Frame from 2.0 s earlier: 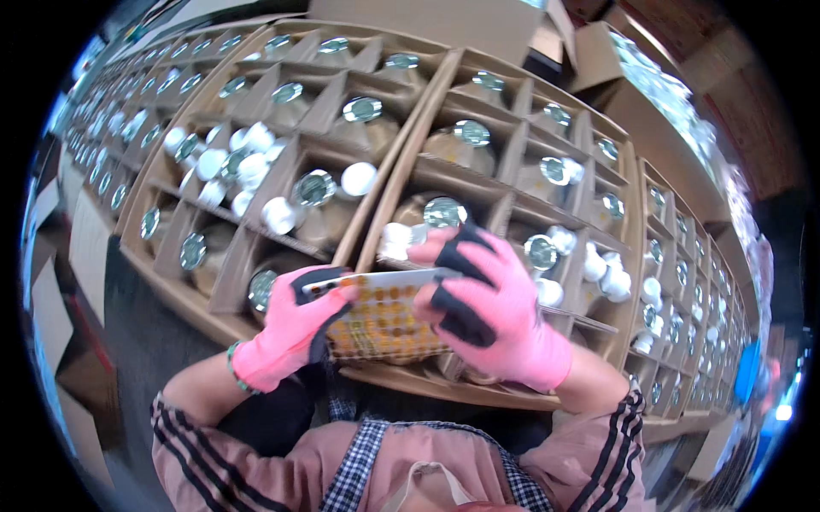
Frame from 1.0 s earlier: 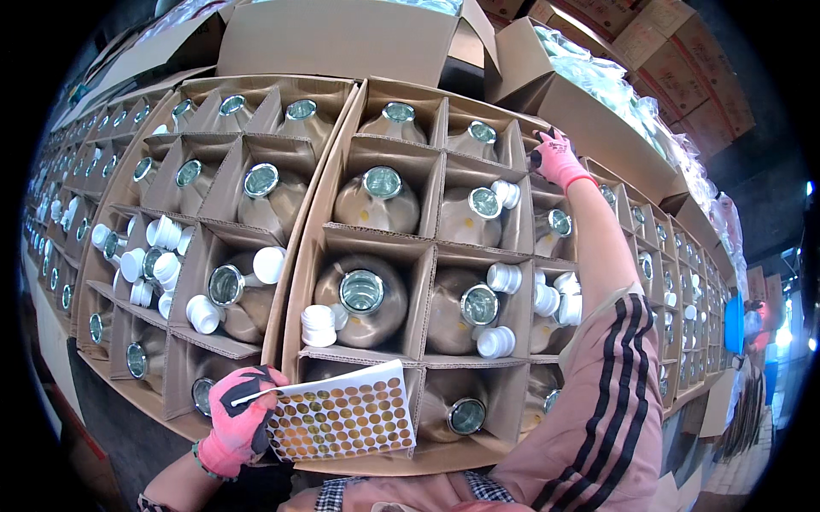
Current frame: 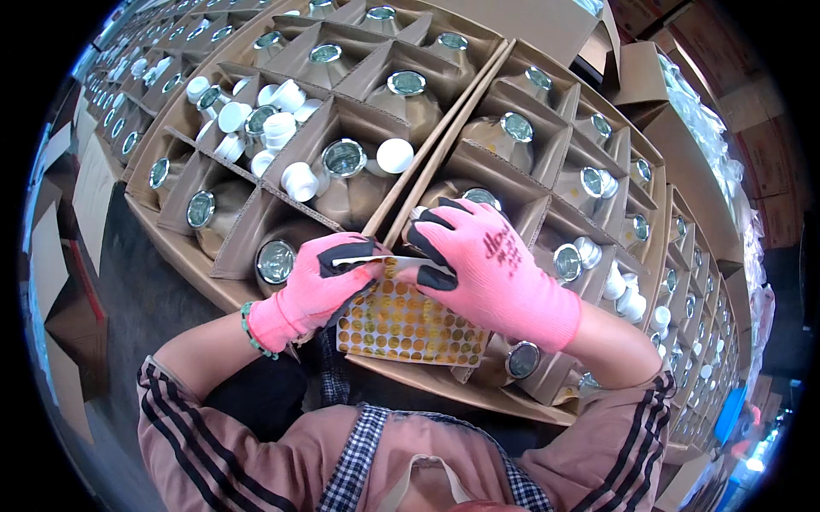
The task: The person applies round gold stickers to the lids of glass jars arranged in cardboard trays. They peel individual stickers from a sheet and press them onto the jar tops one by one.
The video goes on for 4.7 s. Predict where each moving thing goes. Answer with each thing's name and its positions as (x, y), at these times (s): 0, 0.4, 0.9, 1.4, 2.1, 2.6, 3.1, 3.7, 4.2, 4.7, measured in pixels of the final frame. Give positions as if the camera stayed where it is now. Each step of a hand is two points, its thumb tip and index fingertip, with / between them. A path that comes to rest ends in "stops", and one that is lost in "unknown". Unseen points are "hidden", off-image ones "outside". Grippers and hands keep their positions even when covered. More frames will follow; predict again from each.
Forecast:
sheets of round gold stickers: (410, 314) (402, 316) (399, 313) (426, 304) (424, 302) (417, 300) (395, 303) (410, 293) (425, 294) (425, 295)
left hand: (375, 273)/(382, 260) (387, 267)/(385, 259) (379, 259)/(382, 256) (374, 264)/(379, 255) (370, 267)/(379, 260) (374, 260)/(380, 252) (371, 252)/(386, 250) (364, 251)/(375, 256) (363, 262)/(379, 251) (366, 262)/(377, 256)
right hand: (417, 269)/(429, 247) (422, 268)/(425, 253) (426, 287)/(412, 259) (577, 112)/(584, 105) (594, 134)/(590, 113) (434, 231)/(437, 201) (412, 267)/(396, 245) (443, 198)/(439, 169) (530, 92)/(535, 84) (534, 87)/(532, 68)

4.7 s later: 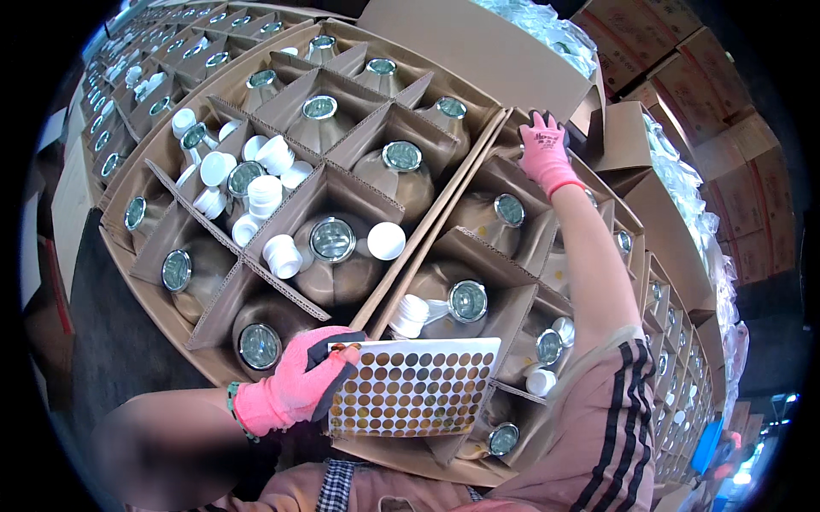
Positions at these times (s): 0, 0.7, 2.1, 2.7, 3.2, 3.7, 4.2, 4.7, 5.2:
sheets of round gold stickers: (413, 388) (407, 361) (263, 293) (180, 326) (143, 221) (121, 209) (95, 251) (121, 254) (104, 247)
left hand: (355, 354)/(364, 344) (336, 336)/(337, 323) (191, 234)/(213, 225) (165, 301)/(173, 294) (94, 196)/(115, 186) (90, 200)/(102, 200) (71, 199)/(81, 198) (124, 213)/(139, 220) (109, 207)/(124, 216)
right hand: (526, 159)/(526, 137) (646, 468)/(659, 510) (319, 446)/(339, 417) (285, 420)/(296, 415) (263, 401)/(269, 396) (258, 404)/(262, 395) (284, 411)/(296, 397) (299, 427)/(328, 414) (294, 415)/(320, 403)

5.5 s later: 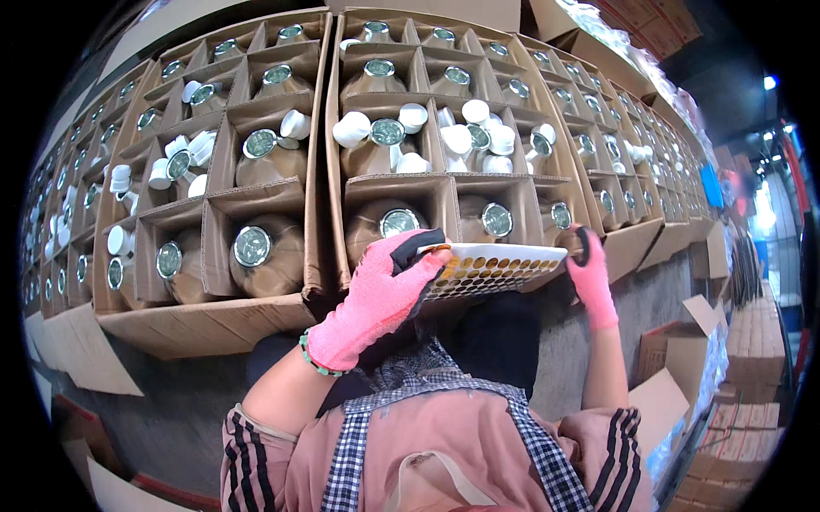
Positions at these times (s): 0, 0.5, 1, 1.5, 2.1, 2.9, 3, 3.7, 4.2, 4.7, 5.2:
sheets of round gold stickers: (492, 270) (494, 289) (485, 288) (511, 295) (507, 289) (480, 283) (480, 283) (526, 323) (525, 328) (509, 268) (503, 307)
left hand: (444, 256)/(441, 245) (482, 275)/(478, 269) (484, 271)/(484, 260) (480, 271)/(477, 269) (480, 263)/(475, 264) (480, 259)/(478, 256) (479, 259)/(477, 256) (501, 343)/(515, 325) (501, 348)/(515, 331) (470, 246)/(473, 241) (453, 279)/(443, 266)
right hand: (563, 260)/(574, 229) (522, 293)/(532, 274) (508, 283)/(506, 262) (579, 238)/(580, 227) (547, 232)/(546, 223) (503, 273)/(496, 247) (502, 275)/(494, 248) (508, 245)/(508, 232) (486, 244)/(483, 232) (562, 277)/(575, 235) (553, 301)/(557, 276)

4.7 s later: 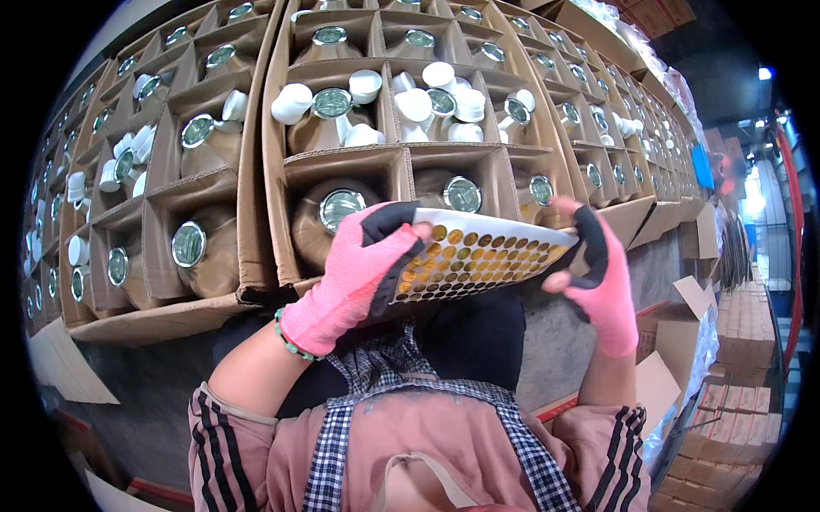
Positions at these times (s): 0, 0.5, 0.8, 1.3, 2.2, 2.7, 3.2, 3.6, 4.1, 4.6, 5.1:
sheets of round gold stickers: (477, 256) (469, 304) (429, 299) (403, 319) (400, 322) (395, 311) (397, 317) (398, 320) (395, 323) (419, 360) (414, 390)
left hand: (427, 230)/(432, 223) (404, 271)/(396, 253) (368, 308)/(360, 294) (307, 331)/(330, 290) (325, 339)/(342, 287) (320, 287)/(321, 289) (320, 292)/(323, 292) (322, 292)/(323, 290) (321, 284)/(322, 279) (370, 349)/(378, 329) (369, 382)/(384, 366)
right hand: (543, 267)/(560, 215) (532, 295)/(538, 264) (484, 297)/(490, 283) (489, 299)/(489, 279) (465, 306)/(471, 291) (472, 292)/(473, 281) (481, 290)/(487, 275) (485, 289)/(488, 282) (484, 296)/(482, 295) (485, 241)/(483, 230) (355, 241)/(344, 234)

